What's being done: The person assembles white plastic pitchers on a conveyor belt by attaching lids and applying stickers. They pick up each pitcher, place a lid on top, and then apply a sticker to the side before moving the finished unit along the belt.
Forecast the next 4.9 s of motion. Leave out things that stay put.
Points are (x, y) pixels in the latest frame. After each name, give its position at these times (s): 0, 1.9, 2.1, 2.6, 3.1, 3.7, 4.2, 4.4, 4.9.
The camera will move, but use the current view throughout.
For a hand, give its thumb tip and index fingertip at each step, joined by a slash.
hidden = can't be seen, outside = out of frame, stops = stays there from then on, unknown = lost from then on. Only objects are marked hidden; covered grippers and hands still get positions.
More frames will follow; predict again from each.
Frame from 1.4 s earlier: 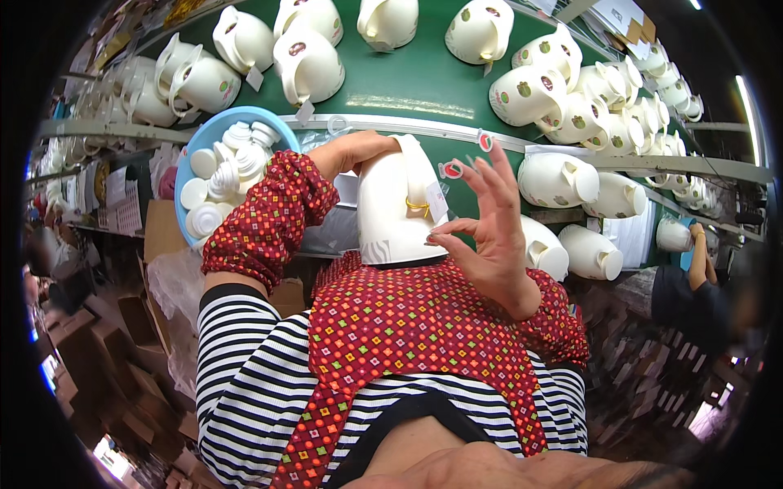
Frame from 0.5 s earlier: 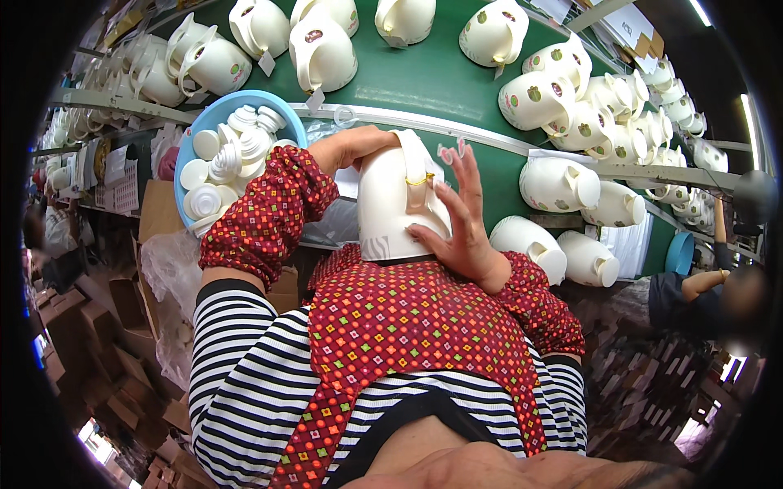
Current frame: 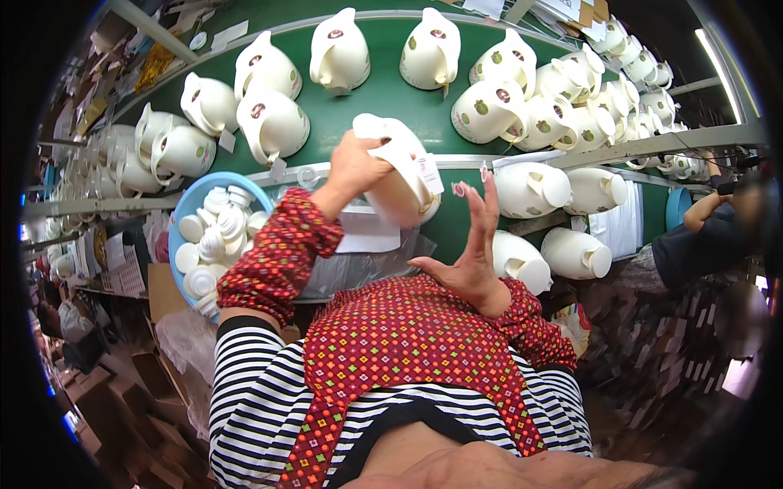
white plastic pitcher: (398, 174) (431, 116) stops
white plastic pitcher: (339, 54) (369, 242) (366, 246) (364, 247) (353, 103) (367, 72) stops
white plastic pitcher: (273, 125) (273, 125) (273, 125) (273, 125) (273, 125) (273, 125) (283, 130) (319, 172) (359, 247)
small red sticker: (459, 188) (381, 279) (373, 285) (387, 282) hidden hidden hidden hidden hidden
small red sticker: (483, 172) (393, 204) (382, 212) (396, 196) (410, 185) (425, 174) (401, 222) (382, 250) (362, 290)
small red sticker: hidden hidden hidden (403, 183) (433, 167) (462, 136) (432, 160) (410, 182) (362, 225)
left hand: (405, 156)/(388, 148) (361, 180)/(369, 189) (359, 181)/(367, 190) (353, 185)/(359, 199) (367, 107)/(354, 94) (269, 104)/(289, 73) (282, 126)/(273, 116) (303, 132)/(299, 142) (351, 193)/(356, 202)
right hand: (413, 259)/(472, 188) (389, 281)/(401, 204) (381, 287)/(379, 220) (366, 278)/(388, 202) (392, 263)/(434, 175) (435, 190)/(465, 137) (406, 222)/(430, 158) (390, 253)/(402, 183) (371, 289)/(359, 224)

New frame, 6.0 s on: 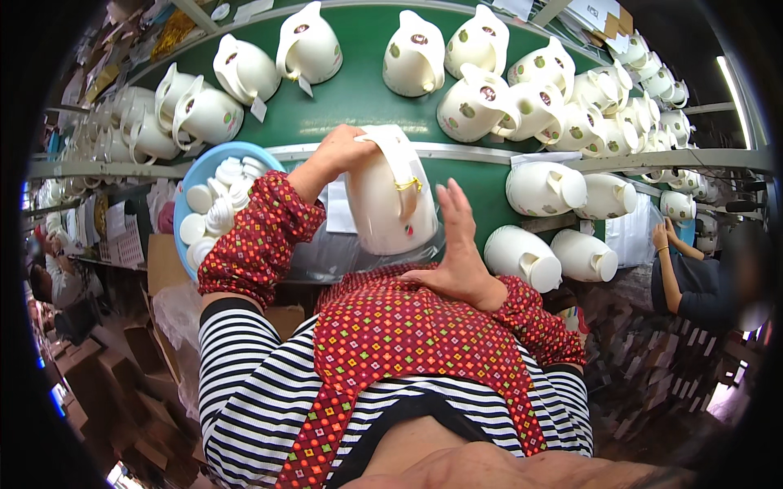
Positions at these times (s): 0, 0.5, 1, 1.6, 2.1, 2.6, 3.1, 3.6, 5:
white plastic pitcher: (391, 192) (400, 103) (393, 106) stops
white plastic pitcher: (308, 46) (308, 46) (312, 49) (329, 152) (372, 229) (369, 236) (314, 74) (325, 65) (325, 65)
small red sticker: hidden hidden hidden (388, 221) (387, 262) (393, 269) hidden hidden hidden
left hand: (394, 143)/(382, 151) (413, 117)/(398, 93) (284, 55)/(304, 36) (310, 99)/(313, 112) (360, 169)/(368, 181) (355, 176)/(358, 193) (329, 79)/(319, 68) (262, 153)/(238, 131) (246, 194)/(237, 174)
right hand: (403, 276)/(443, 187) (430, 227)/(469, 160) (452, 200)/(456, 173) (397, 226)/(393, 218) (390, 275)/(387, 261) (377, 267)/(393, 225) (386, 246)/(406, 184) (302, 197)/(285, 158) (281, 184)/(285, 174)

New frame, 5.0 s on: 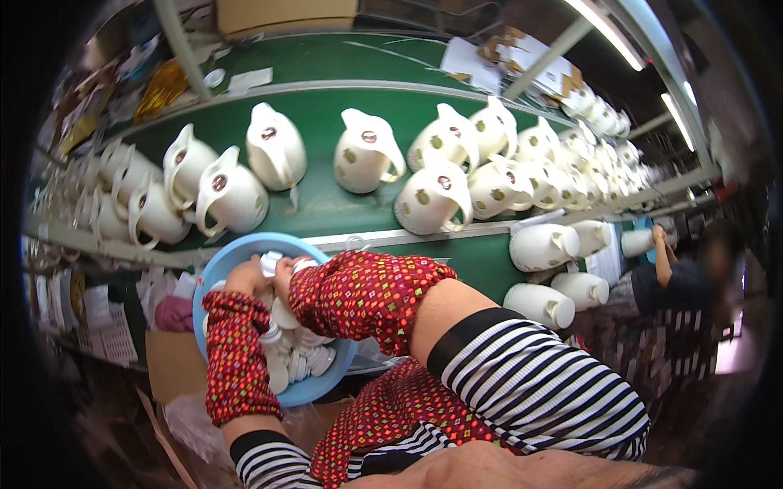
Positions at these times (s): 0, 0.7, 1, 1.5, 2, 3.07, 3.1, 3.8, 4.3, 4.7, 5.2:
white screw lid: hidden (554, 181) (561, 165) stops
white screw lid: hidden (537, 212) (548, 190) (620, 233) (572, 184) (583, 187) (585, 187) (583, 186) (583, 186) (580, 189) (592, 175)
white screw lid: hidden (279, 267) (262, 259) (207, 238) (557, 204) (581, 219) (582, 220) (581, 221) (580, 218) (579, 216) (568, 213)
left hand: (274, 285)/(260, 262) (288, 290)/(263, 259) (275, 281)/(249, 256) (237, 246)/(212, 235) (559, 224)/(551, 186) (576, 234)/(573, 209) (576, 234)/(573, 210) (576, 234)/(574, 210) (577, 233)/(574, 207) (579, 231)/(573, 207) (568, 230)/(563, 204)
right hand: (309, 273)/(313, 263) (548, 186)/(537, 183) (560, 168)/(547, 168) (621, 220)/(615, 218) (581, 173)/(581, 165) (586, 195)/(577, 174) (587, 196)/(578, 175) (585, 200)/(578, 173) (579, 194)/(579, 174) (571, 185)/(582, 175) (589, 238)/(586, 232)

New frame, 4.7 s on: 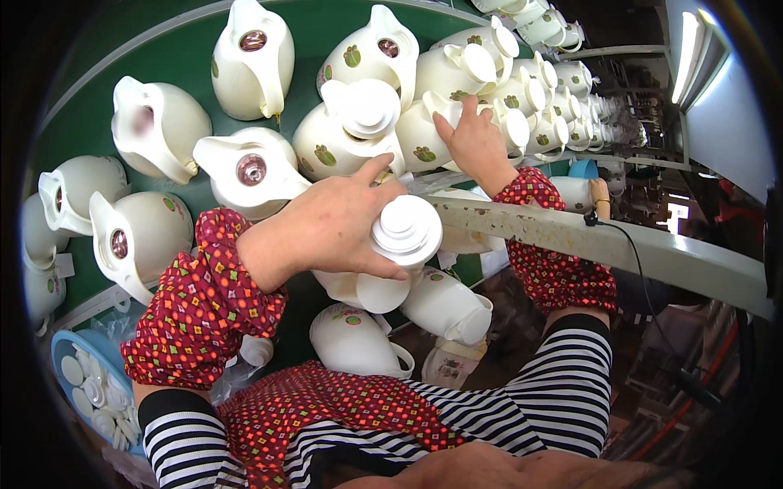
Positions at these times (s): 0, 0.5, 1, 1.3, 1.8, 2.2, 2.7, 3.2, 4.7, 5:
white screw lid: (368, 108) (368, 108) (418, 89) (431, 101) (443, 103) (445, 102) (447, 105) (445, 103) (461, 116) (461, 116)
white screw lid: (406, 230) (377, 220) (389, 227) (388, 227) (393, 229) (395, 228) (393, 229) (388, 220) (470, 54) (471, 58)
left hand: (395, 273)/(395, 200) (371, 266)/(372, 193) (383, 271)/(381, 201) (382, 274)/(377, 201) (386, 272)/(381, 200) (387, 271)/(384, 200) (385, 273)/(381, 205) (384, 267)/(379, 195) (359, 167)/(355, 152) (353, 165)/(353, 150)
right hand: (434, 122)/(464, 100) (442, 262)/(441, 241) (405, 107)/(430, 79) (416, 122)/(441, 86) (456, 127)/(427, 96) (450, 125)/(428, 87) (453, 132)/(432, 92) (440, 128)/(441, 86) (462, 62)/(474, 40) (468, 74)/(460, 42)

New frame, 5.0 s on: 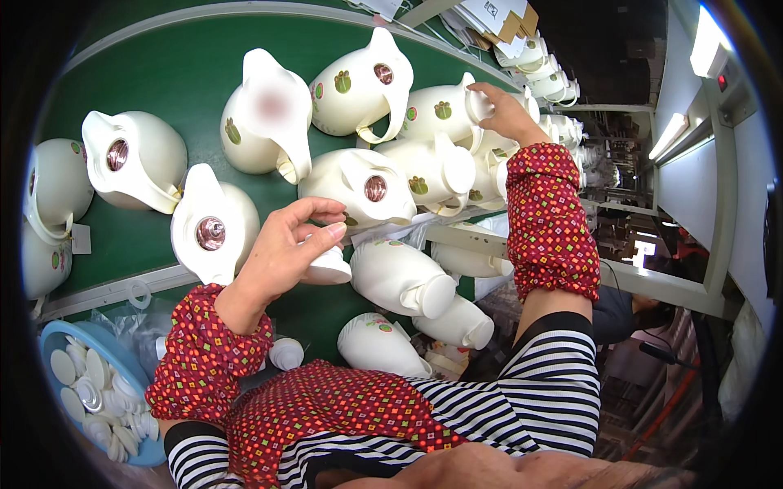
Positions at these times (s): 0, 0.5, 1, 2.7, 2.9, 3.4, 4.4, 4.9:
white screw lid: (325, 265) (329, 268) (328, 263) (383, 185) (377, 197) (377, 184) (378, 193) (378, 193)
white screw lid: (286, 355) (286, 355) (286, 355) (273, 353) (277, 349) (287, 346) (311, 257) (396, 83)
left hand: (338, 231)/(341, 210) (337, 231)/(345, 213) (327, 214)/(339, 210) (276, 356)/(270, 334) (284, 359)/(277, 326) (296, 352)/(298, 325) (349, 256)/(316, 200) (378, 158)/(361, 92)
right hand: (473, 122)/(470, 86) (472, 105)/(494, 93) (470, 123)/(479, 89) (395, 201)/(395, 159) (380, 204)/(387, 151) (387, 195)/(392, 138) (370, 169)/(399, 128) (397, 103)/(416, 66)

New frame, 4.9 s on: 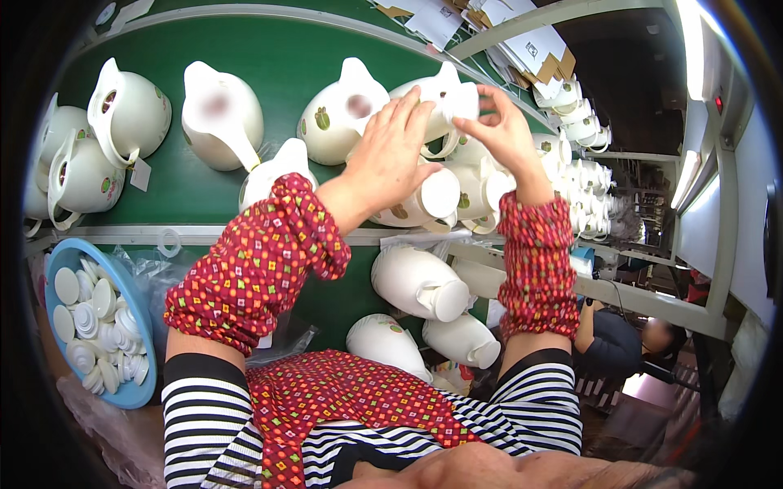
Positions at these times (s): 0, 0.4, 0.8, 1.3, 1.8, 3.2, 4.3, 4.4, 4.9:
white plastic pitcher: (275, 175) (275, 175) (275, 175) (275, 175) (275, 175) (275, 175) (275, 175) (302, 203) (311, 177)
white screw lid: (461, 103) (460, 96) (459, 97) (459, 100) (464, 99) hidden (487, 95) stops
white screw lid: hidden hidden hidden hidden hidden (148, 313) (334, 176) (337, 182) (343, 169)
white screw lid: hidden hidden hidden hidden hidden (126, 267) (336, 274) (346, 274) (322, 238)
left hand: (433, 166)/(429, 106) (407, 160)/(396, 116) (408, 162)/(395, 123) (409, 166)/(395, 127) (414, 168)/(399, 127) (135, 287)/(118, 261) (334, 301)/(334, 268) (343, 295)/(340, 263) (311, 254)/(314, 225)
right hand: (455, 122)/(471, 94) (461, 118)/(457, 76) (449, 95)/(475, 73) (466, 121)/(446, 92) (455, 117)/(471, 79) (154, 308)/(148, 301) (335, 206)/(317, 151) (346, 209)/(317, 154) (362, 197)/(329, 153)

